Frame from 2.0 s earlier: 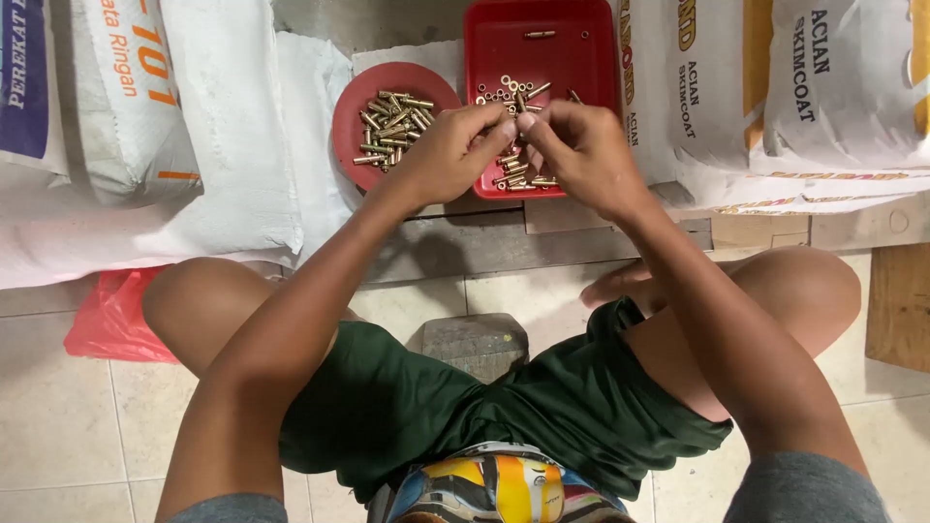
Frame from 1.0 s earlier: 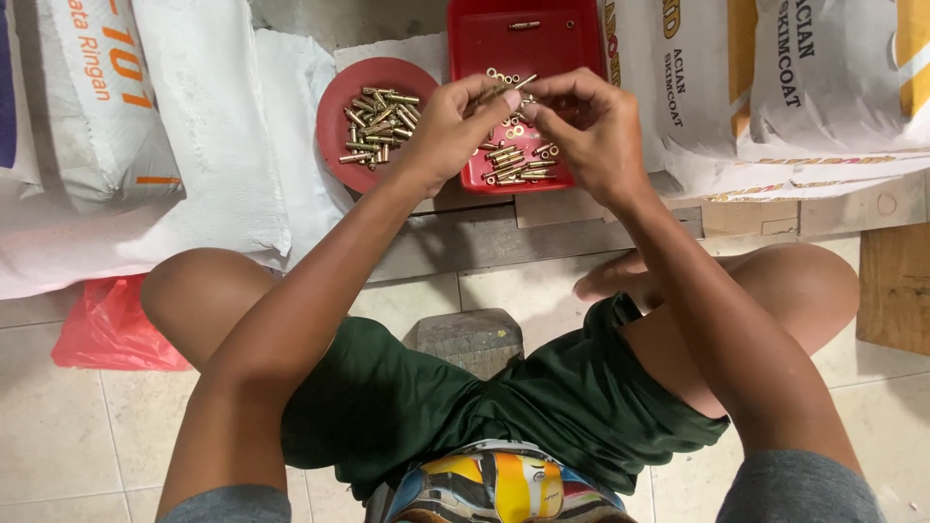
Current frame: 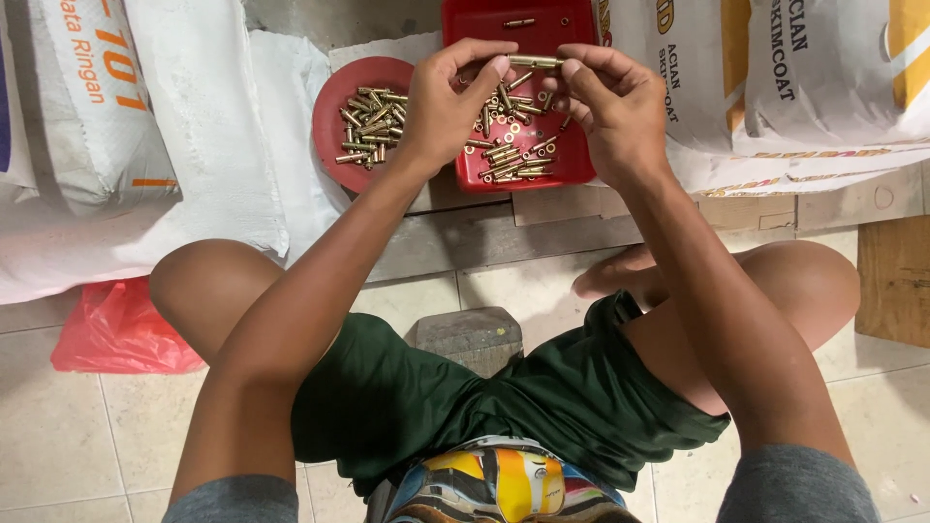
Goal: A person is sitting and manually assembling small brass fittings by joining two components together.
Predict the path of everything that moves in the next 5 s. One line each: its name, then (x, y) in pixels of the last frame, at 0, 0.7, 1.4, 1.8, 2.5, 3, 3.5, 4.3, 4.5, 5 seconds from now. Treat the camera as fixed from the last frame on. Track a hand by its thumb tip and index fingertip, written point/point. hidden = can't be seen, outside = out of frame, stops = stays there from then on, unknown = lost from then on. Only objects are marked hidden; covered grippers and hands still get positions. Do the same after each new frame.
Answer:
brass anchor bolt: hidden hidden hidden (351, 148) (440, 84) (484, 91) (460, 118) (476, 113) (482, 111) (499, 105)
left hand: (504, 60)/(517, 48) (474, 47)/(473, 18) (375, 154)/(374, 136) (332, 165)/(343, 162) (424, 76)/(435, 81) (483, 85)/(489, 102) (472, 120)/(476, 113) (481, 116)/(485, 108) (488, 115)/(490, 108) (477, 88)/(486, 109)
right hand: (566, 63)/(560, 53) (555, 51)/(557, 28) (412, 169)/(407, 160) (363, 168)/(357, 163) (454, 72)/(457, 82) (506, 98)/(510, 75) (500, 102)/(498, 128) (499, 129)/(496, 95) (503, 125)/(502, 113) (513, 123)/(517, 104)

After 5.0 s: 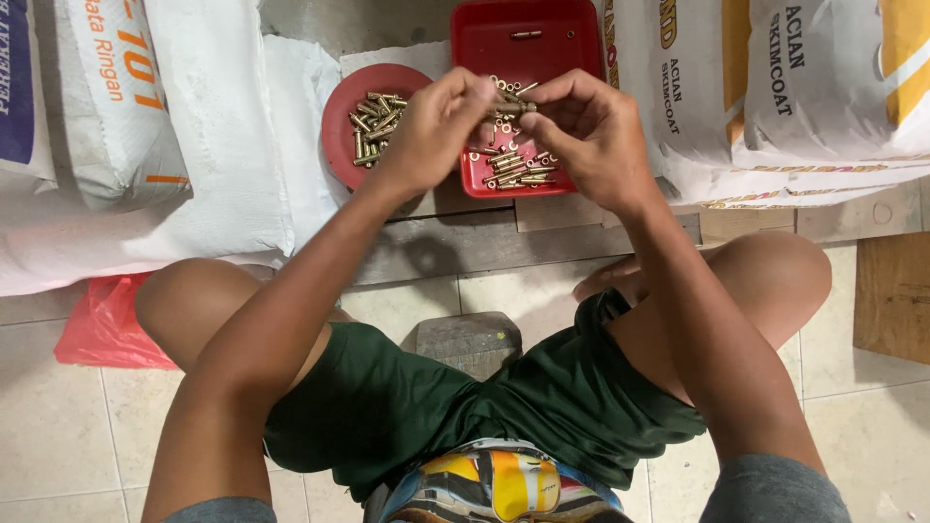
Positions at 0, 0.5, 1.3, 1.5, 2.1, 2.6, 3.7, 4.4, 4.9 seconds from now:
brass anchor bolt: (510, 106) (490, 116) (495, 111) (495, 114) (502, 114) (488, 107) (496, 116) (510, 109) (522, 108)
left hand: (489, 89)/(497, 110) (504, 122)/(503, 118) (504, 120)/(504, 109) (505, 122)/(503, 112) (499, 103)/(505, 128) (506, 113)/(506, 105) (509, 134)/(507, 118) (508, 110)/(517, 125) (517, 107)/(522, 123)
right hand: (523, 124)/(527, 105) (515, 115)/(515, 129) (520, 122)/(518, 100) (518, 114)/(521, 132) (511, 127)/(510, 111) (514, 115)/(511, 126) (515, 115)/(520, 131) (527, 121)/(522, 112) (542, 131)/(543, 112)

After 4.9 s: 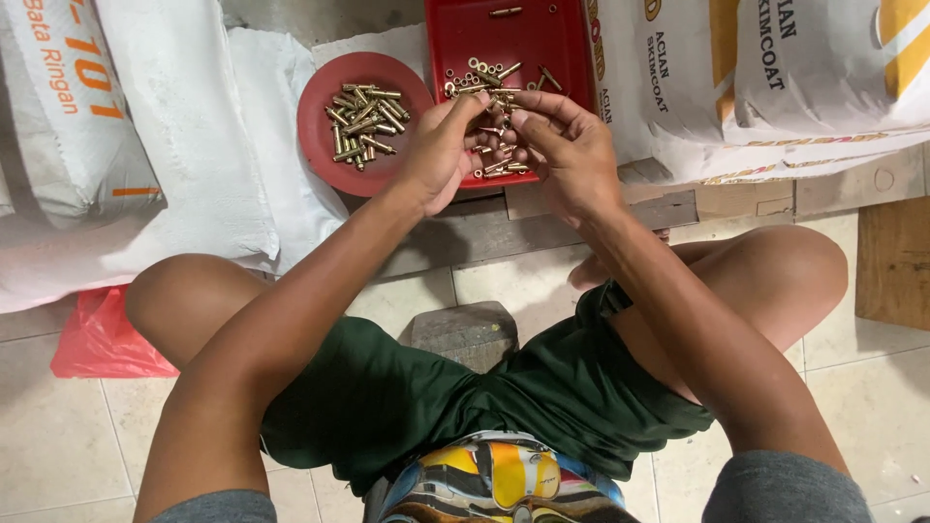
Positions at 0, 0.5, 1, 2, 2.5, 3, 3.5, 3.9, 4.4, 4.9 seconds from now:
brass anchor bolt: (494, 96) (497, 89) (486, 95) (485, 96) (484, 94) (515, 78) (519, 68) hidden hidden hidden
left hand: (489, 96)/(495, 113) (490, 73)/(494, 95) (480, 76)/(483, 124) (502, 102)/(506, 107) (487, 78)/(492, 87) (493, 85)/(502, 74) (502, 58)/(479, 11) (478, 41)/outside (384, 96)/(387, 91) (367, 180)/(367, 161)
right hand: (516, 120)/(517, 99) (523, 78)/(519, 52) (502, 101)/(490, 102) (515, 107)/(512, 117) (498, 102)/(493, 90) (546, 78)/(531, 71) (564, 61)/(579, 26) (561, 50)/(589, 3) (414, 133)/(406, 116) (398, 148)/(397, 144)

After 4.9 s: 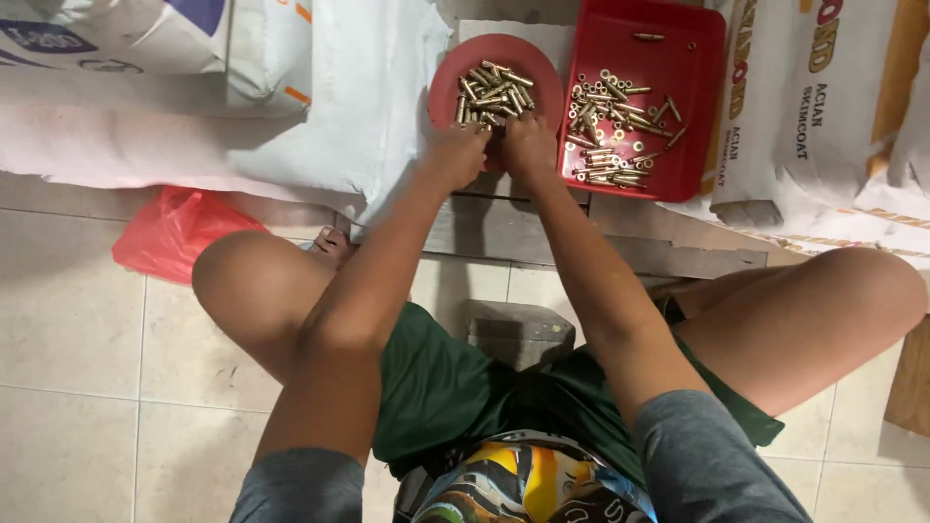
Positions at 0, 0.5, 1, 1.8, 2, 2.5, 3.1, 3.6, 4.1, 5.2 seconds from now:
brass anchor bolt: hidden (511, 134) (621, 88) (700, 86) (695, 87) (695, 92) (697, 92) (697, 97) (689, 82) (700, 87)
left hand: (481, 154)/(485, 137) (497, 146)/(499, 128) (614, 102)/(611, 103) (691, 89)/(652, 113) (691, 91)/(659, 114) (686, 95)/(654, 114) (690, 96)/(662, 111) (704, 76)/(685, 123) (700, 90)/(704, 83) (702, 80)/(703, 92)
right hand: (513, 134)/(513, 130) (523, 139)/(522, 138) (639, 78)/(634, 97) (730, 79)/(716, 95) (722, 87)/(717, 66) (707, 105)/(707, 77) (707, 108)/(706, 69) (697, 114)/(702, 85) (710, 97)/(711, 91) (706, 99)/(712, 82)

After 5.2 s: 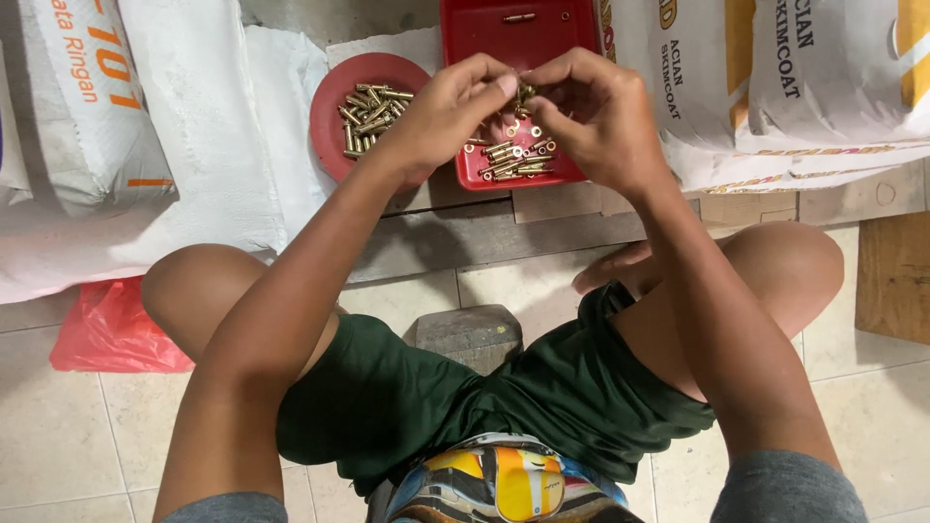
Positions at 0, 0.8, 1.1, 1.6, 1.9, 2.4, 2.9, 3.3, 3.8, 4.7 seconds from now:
brass anchor bolt: (517, 92) (507, 88) (508, 91) (502, 94) (500, 97) (492, 95) (499, 97) (491, 87) (489, 63) (519, 86)
left hand: (514, 85)/(526, 94) (520, 93)/(518, 84) (522, 99)/(516, 86) (516, 97)/(509, 85) (512, 105)/(502, 93) (505, 97)/(499, 90) (497, 101)/(505, 113) (488, 67)/(495, 103) (526, 78)/(527, 82) (526, 76)/(525, 86)
right hand: (528, 102)/(526, 85) (538, 76)/(535, 98) (532, 109)/(533, 85) (526, 108)/(531, 90) (521, 97)/(525, 105) (518, 92)/(523, 102) (530, 103)/(526, 102) (534, 96)/(525, 84) (536, 90)/(534, 91) (518, 93)/(515, 80)

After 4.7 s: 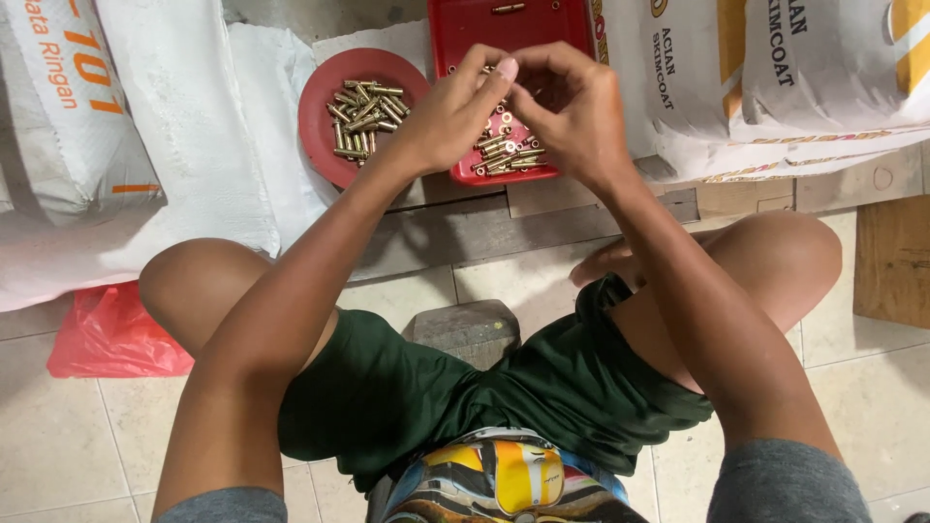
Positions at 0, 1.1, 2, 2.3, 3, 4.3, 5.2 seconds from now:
brass anchor bolt: (506, 78) (512, 77) (537, 34) (601, 14) hidden hidden hidden
brass anchor bolt: hidden hidden hidden hidden hidden (365, 127) (491, 88)
left hand: (512, 68)/(513, 78) (512, 54)/(522, 73) (511, 42)/(521, 19) (495, 54)/(486, 14) (404, 77)/(413, 71) (365, 127)/(363, 129) (502, 90)/(496, 88)
right hand: (505, 86)/(501, 72) (506, 83)/(504, 70) (575, 30)/(567, 25) (599, 24)/(593, 4) (454, 100)/(442, 85) (378, 128)/(368, 120) (520, 83)/(512, 87)

